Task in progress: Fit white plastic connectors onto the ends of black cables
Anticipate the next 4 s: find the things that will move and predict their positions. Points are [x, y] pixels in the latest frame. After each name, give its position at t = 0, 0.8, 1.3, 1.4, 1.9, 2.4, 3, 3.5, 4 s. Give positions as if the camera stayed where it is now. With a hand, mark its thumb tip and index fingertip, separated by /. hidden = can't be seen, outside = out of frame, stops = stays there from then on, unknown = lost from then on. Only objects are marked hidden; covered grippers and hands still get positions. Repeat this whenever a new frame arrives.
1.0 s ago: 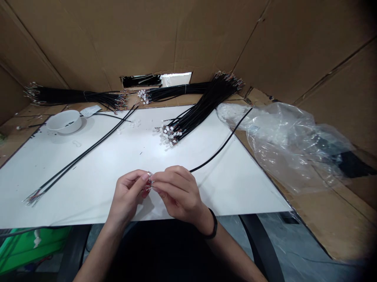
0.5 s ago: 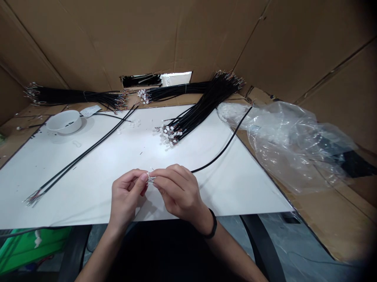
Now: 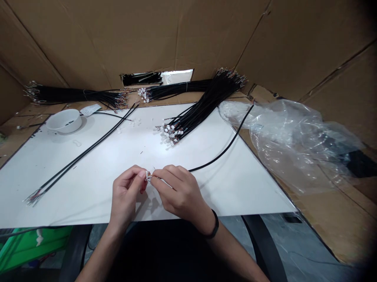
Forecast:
single black cable: [217, 158] [215, 159] [215, 161] [215, 160] [214, 151] [214, 150] [221, 150] [212, 160] [230, 182]
small white plastic connector: [147, 175] [149, 172] [147, 173] [149, 172] [149, 175] [147, 180] [145, 176] [139, 178] [150, 179]
left hand: [145, 171]/[147, 179] [147, 173]/[150, 174] [147, 172]/[150, 178] [146, 172]/[148, 180] [146, 175]/[152, 172] [146, 179]/[149, 179] [142, 172]/[146, 169] [134, 174]/[139, 170] [136, 175]/[140, 174]
right hand: [159, 182]/[153, 181] [156, 181]/[152, 182] [155, 185]/[150, 186] [156, 182]/[150, 182] [156, 187]/[152, 187] [154, 190]/[151, 191] [151, 184]/[147, 186] [149, 185]/[145, 187] [155, 185]/[153, 186]

